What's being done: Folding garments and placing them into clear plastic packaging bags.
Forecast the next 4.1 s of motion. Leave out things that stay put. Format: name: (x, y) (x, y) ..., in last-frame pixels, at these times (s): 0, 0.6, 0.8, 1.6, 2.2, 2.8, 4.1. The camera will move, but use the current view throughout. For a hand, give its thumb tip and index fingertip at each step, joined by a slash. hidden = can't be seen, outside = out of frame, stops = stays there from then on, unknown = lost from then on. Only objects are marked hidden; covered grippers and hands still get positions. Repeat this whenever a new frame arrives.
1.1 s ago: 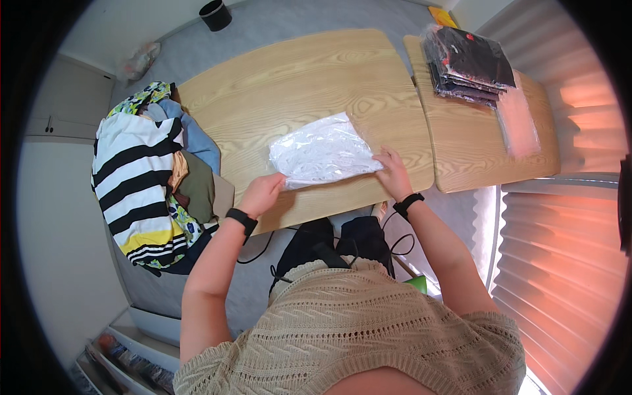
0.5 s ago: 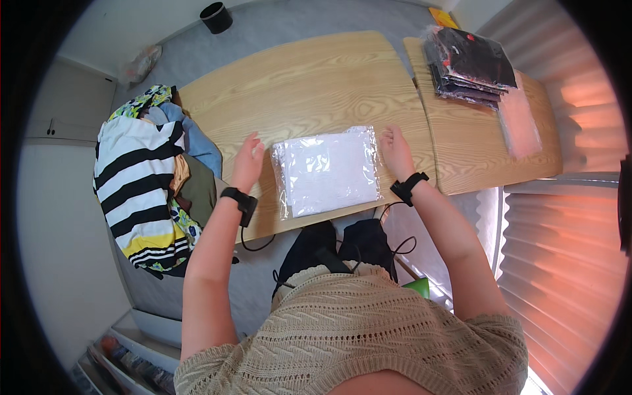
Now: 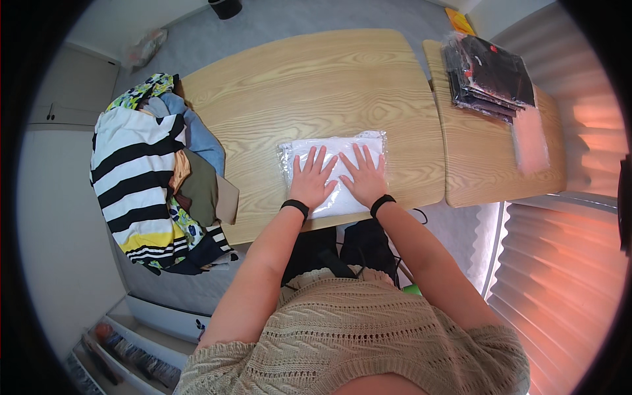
white garment in clear plastic bag: (334, 175) (334, 176) (335, 176) (339, 171) (333, 170) (362, 132) (491, 69)
left hand: (334, 181)/(335, 156) (334, 184)/(334, 159) (334, 184)/(335, 158) (285, 179)/(282, 177) (291, 187)/(288, 189) (317, 153)/(315, 157) (464, 66)/(455, 67)
right hand: (341, 176)/(341, 154) (341, 179)/(340, 157) (341, 179)/(341, 156) (383, 169)/(388, 165) (373, 178)/(375, 173) (401, 126)/(407, 130) (523, 88)/(524, 91)

